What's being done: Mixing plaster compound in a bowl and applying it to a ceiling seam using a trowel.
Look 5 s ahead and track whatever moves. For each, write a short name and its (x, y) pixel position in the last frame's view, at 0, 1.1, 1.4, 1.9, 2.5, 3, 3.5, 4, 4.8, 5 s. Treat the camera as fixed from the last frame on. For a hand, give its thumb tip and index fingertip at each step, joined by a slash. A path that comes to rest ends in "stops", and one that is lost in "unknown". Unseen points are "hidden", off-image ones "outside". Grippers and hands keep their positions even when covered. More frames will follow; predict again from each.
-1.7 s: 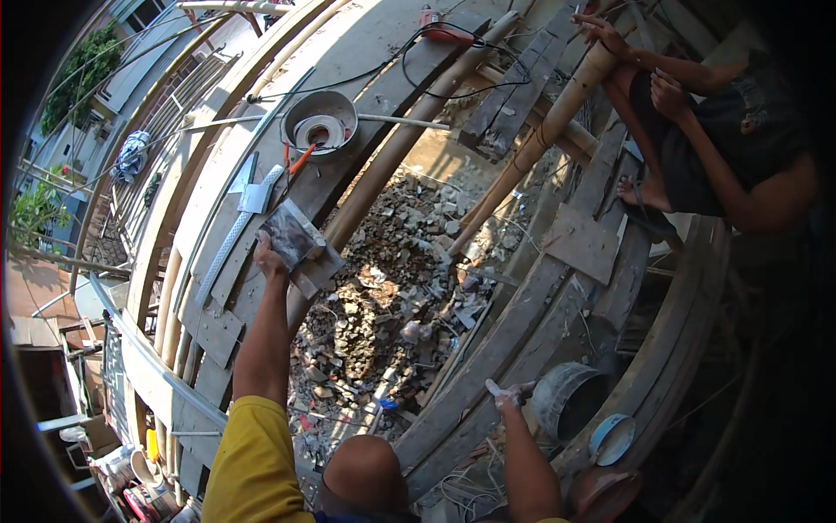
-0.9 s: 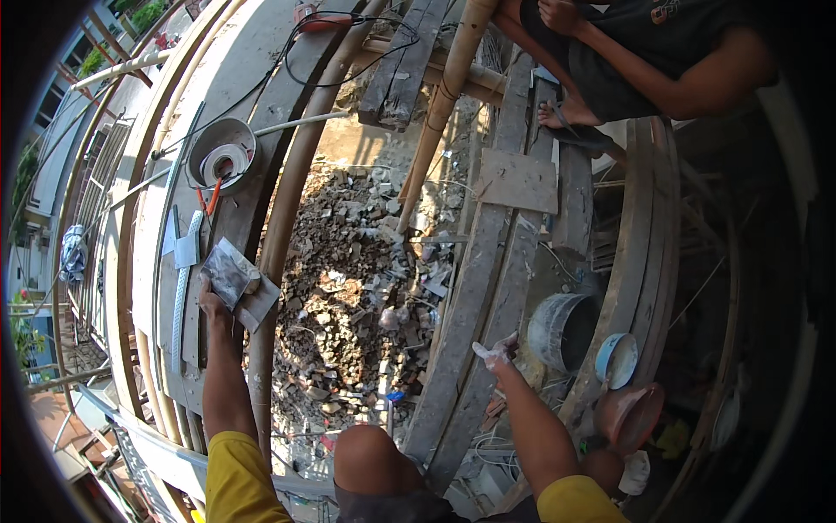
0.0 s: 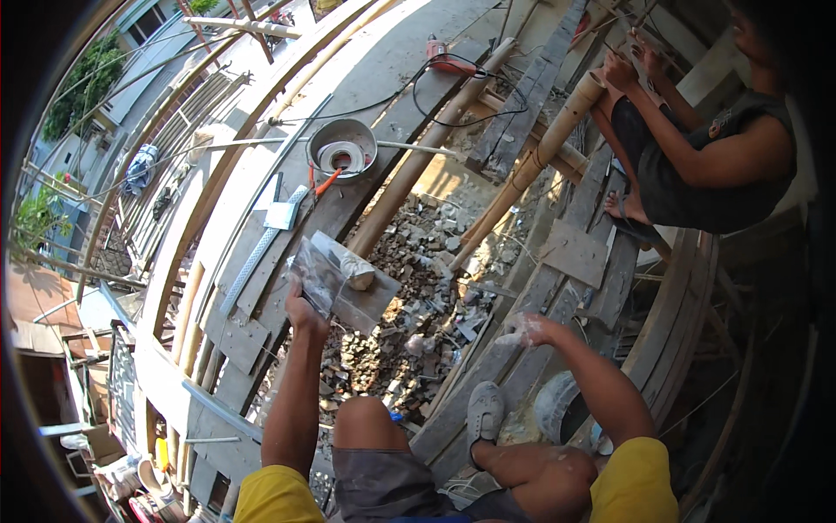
wide plastering blade with compound: (350, 282) (390, 284) (401, 295) (385, 310) (239, 256) (209, 313) (178, 336) (304, 341) (288, 314) (279, 282)
small square metal scraper: (315, 273) (577, 283) (557, 270) (460, 318) (541, 235) hidden hidden hidden (585, 202) (593, 315)
left hand: (292, 275)/(312, 262) (337, 275)/(341, 256) (338, 270)/(370, 260) (360, 264)/(373, 269) (190, 267)/(214, 233) (170, 327)/(188, 288) (171, 321)/(203, 278) (242, 325)/(285, 287) (176, 317)/(221, 257) (182, 297)/(218, 249)
right hand: (502, 346)/(512, 338) (607, 275)/(596, 252) (573, 289)/(563, 267) (496, 330)/(464, 321) (579, 246)/(552, 216) unknown

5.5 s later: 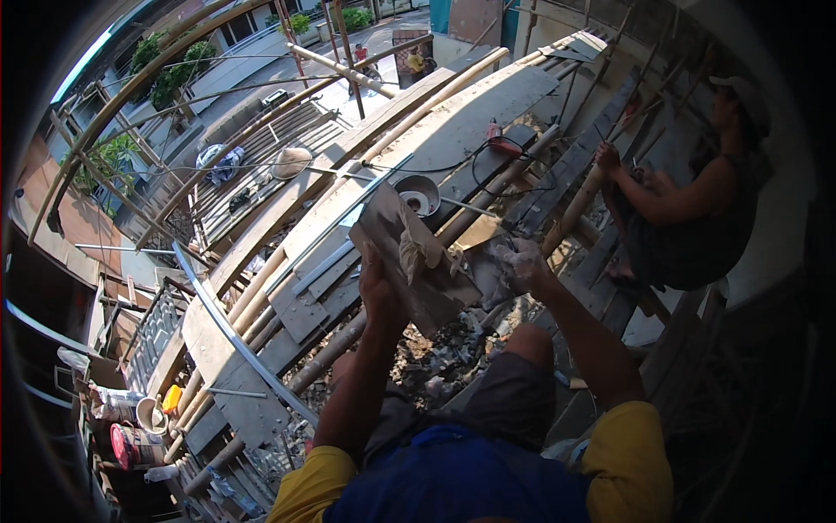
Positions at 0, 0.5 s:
wide plastering blade with compound: (413, 258) (453, 293)
left hand: (371, 249)/(392, 236) (414, 279)/(437, 270)
right hand: (501, 245)/(501, 255) (472, 274)/(457, 269)

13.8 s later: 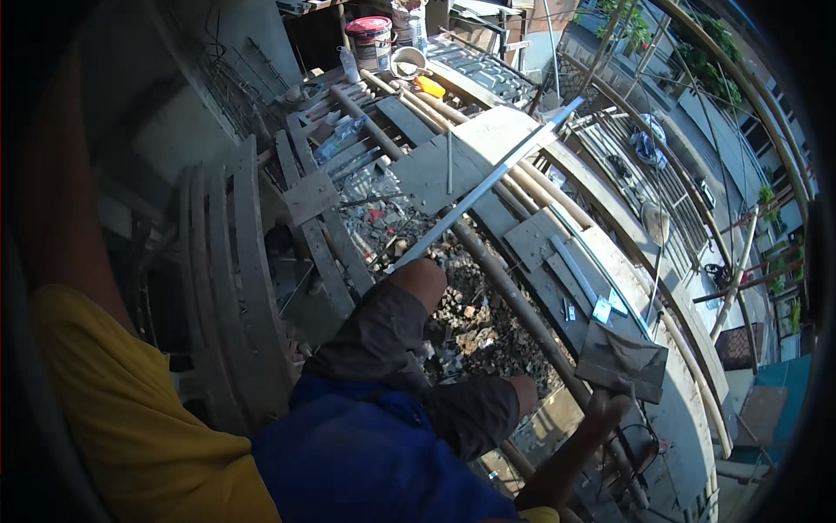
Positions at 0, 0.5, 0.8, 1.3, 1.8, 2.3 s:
wide plastering blade with compound: (622, 362) (618, 353) (601, 351) (511, 186) (456, 138) (435, 136)
small square metal scraper: hidden hidden hidden (443, 126) (432, 144) (428, 139)
right hand: (615, 384)/(620, 381) (618, 372)/(620, 373) (601, 371)/(603, 370) (498, 205)/(507, 198) (438, 151)/(443, 145) (426, 144)/(438, 131)

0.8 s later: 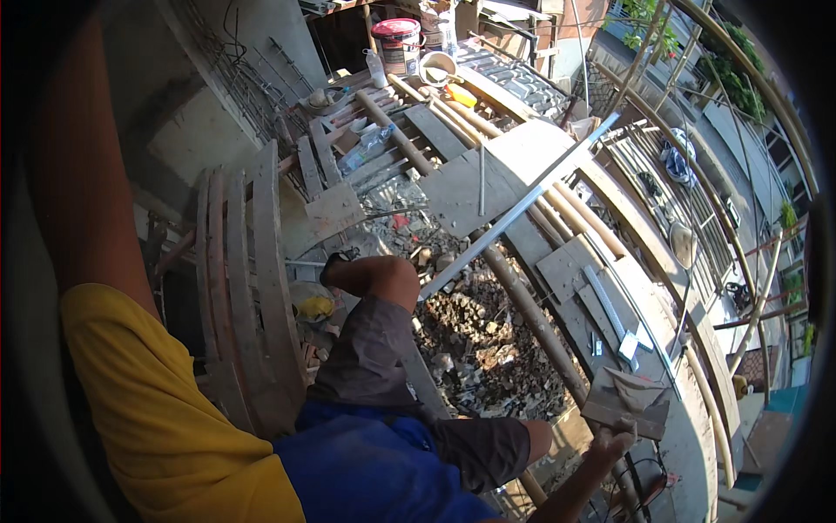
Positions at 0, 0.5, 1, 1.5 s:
wide plastering blade with compound: (627, 403) (554, 226) (496, 164) (472, 159)
small square metal scraper: hidden (483, 152) (467, 166) (464, 160)
right hand: (624, 424)/(626, 422) (539, 248)/(550, 240) (476, 178)/(481, 172) (462, 168)/(475, 153)

